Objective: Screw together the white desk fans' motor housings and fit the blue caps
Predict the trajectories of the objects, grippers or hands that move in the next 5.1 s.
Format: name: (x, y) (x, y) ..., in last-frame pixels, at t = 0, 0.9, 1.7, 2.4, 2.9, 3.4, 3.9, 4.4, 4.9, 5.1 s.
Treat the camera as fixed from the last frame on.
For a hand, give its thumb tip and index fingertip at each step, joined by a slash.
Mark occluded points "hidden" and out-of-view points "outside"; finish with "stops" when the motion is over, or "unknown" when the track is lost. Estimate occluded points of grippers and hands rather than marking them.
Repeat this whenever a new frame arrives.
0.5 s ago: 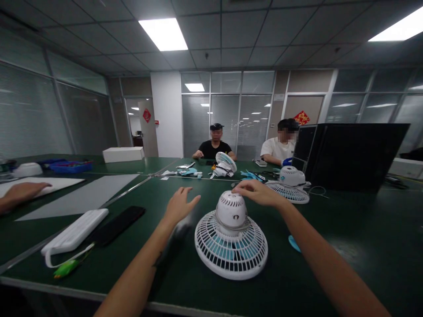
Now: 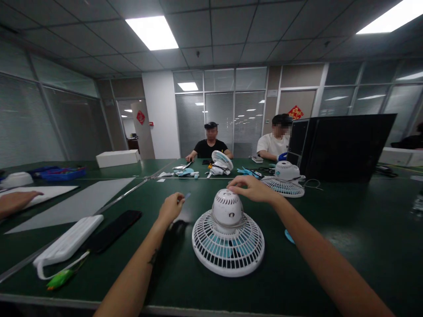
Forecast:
blue-handled screwdriver: (185, 198) (237, 168) (234, 175) (232, 177) (231, 176) stops
left hand: (184, 200)/(186, 200) (237, 203)/(226, 185) (236, 204)/(224, 187) (235, 204)/(224, 187) (235, 204)/(224, 188) (234, 203)/(225, 188) (233, 202)/(229, 193) stops
right hand: (229, 189)/(226, 190) (245, 150)/(245, 155) (234, 159)/(235, 161) (229, 164)/(230, 164) (225, 161)/(224, 157) (227, 163)/(222, 153) (226, 164)/(224, 154) (229, 160)/(228, 156) (226, 163)/(224, 155) (226, 162)/(224, 155)

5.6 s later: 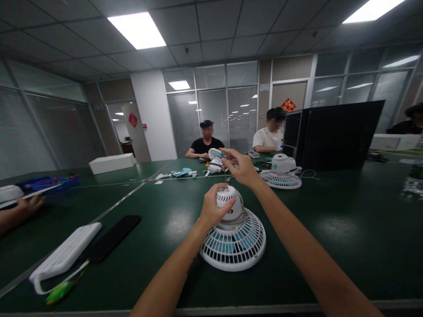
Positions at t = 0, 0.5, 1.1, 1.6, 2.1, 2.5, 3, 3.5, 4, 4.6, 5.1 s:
blue-handled screwdriver: (225, 171) (223, 170) (224, 170) (222, 170) (223, 172) (224, 172) (228, 168) (226, 171) (242, 156) (270, 212) (264, 212)
right hand: (222, 160)/(219, 151) (224, 160)/(218, 150) (223, 160)/(221, 152) (224, 159)/(218, 151) (222, 161)/(221, 153) (222, 160)/(222, 153) (224, 158)/(227, 152) (223, 160)/(227, 153) (238, 151)/(246, 144) (262, 197)/(267, 195) (285, 227)/(281, 211)

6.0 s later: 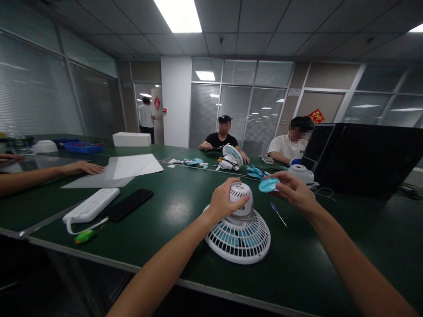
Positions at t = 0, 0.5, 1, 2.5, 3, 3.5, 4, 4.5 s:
round blue cap: (268, 185) (240, 179) (246, 175) (233, 186) (240, 184) (244, 185) stops
left hand: (247, 198)/(241, 183) (248, 197)/(235, 175) (247, 198)/(235, 175) (248, 194)/(241, 182) (243, 186)/(242, 184) (245, 183)/(246, 185) (245, 182)/(251, 185) (250, 188)/(249, 183)
right hand: (273, 183)/(270, 179) (244, 182)/(250, 177) (247, 182)/(244, 173) (243, 188)/(234, 180) (244, 199)/(250, 180) (238, 206)/(246, 186) stops

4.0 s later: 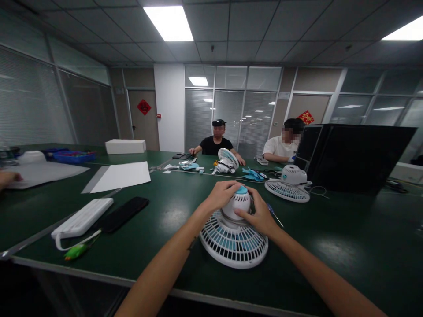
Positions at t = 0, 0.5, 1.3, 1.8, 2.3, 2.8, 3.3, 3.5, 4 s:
white desk fan: (235, 231) (236, 229) (236, 229) (236, 230) (236, 230) (235, 229) (235, 230) (235, 229) (260, 202)
round blue cap: (241, 189) (238, 189) (237, 189) (236, 189) (236, 189) (238, 189) (239, 190) (238, 189) (277, 171)
left hand: (240, 185)/(246, 188) (246, 191)/(244, 186) (245, 191)/(243, 187) (244, 190)/(241, 179) (243, 191)/(240, 181) (239, 191)/(243, 181) (240, 191)/(243, 181) (232, 183)/(237, 178) (204, 194)/(204, 191)
right hand: (235, 209)/(242, 189) (235, 209)/(241, 189) (235, 210)/(241, 189) (235, 210)/(241, 187) (235, 209)/(242, 186) (236, 211)/(241, 185) (233, 216)/(243, 182) (229, 219)/(239, 184) (259, 193)/(278, 169)

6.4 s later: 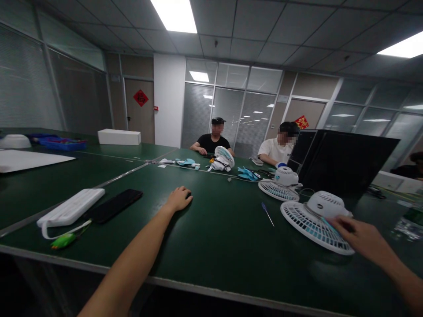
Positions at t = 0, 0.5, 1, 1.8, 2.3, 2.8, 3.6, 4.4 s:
white desk fan: (319, 222) (319, 222) (321, 224) (317, 202) hidden hidden (261, 185) (213, 211)
round blue cap: (338, 224) (327, 261) stops
left hand: (192, 197)/(191, 194) (192, 197)/(191, 194) (192, 198)/(192, 194) (193, 198)/(192, 194) (193, 197)/(192, 194) (192, 198)/(192, 194) (193, 195)/(193, 191) (206, 187)/(210, 193)
right hand: (335, 215)/(342, 221) (324, 251)/(328, 254) (320, 195)/(332, 193) (322, 195)/(336, 192) unknown

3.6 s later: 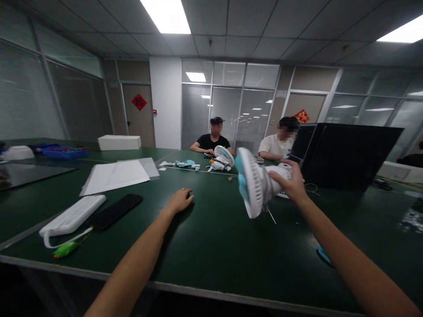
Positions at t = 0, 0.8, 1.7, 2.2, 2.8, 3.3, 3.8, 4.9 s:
white desk fan: (260, 182) (214, 211) stops
small screw: hidden hidden (298, 220) (291, 217) (276, 198) (222, 175) (224, 178) hidden
left hand: (193, 196)/(193, 192) (205, 188)/(210, 193) (205, 188)/(209, 192) (204, 188)/(209, 193) (211, 192)/(212, 185) (217, 201)/(214, 185) stops
right hand: (270, 174)/(279, 163) (267, 192)/(269, 190) (304, 222)/(303, 222) (294, 220)/(291, 218) (277, 202)/(275, 200) (223, 177)/(223, 175) (226, 179)/(222, 180) (264, 198)/(267, 204)

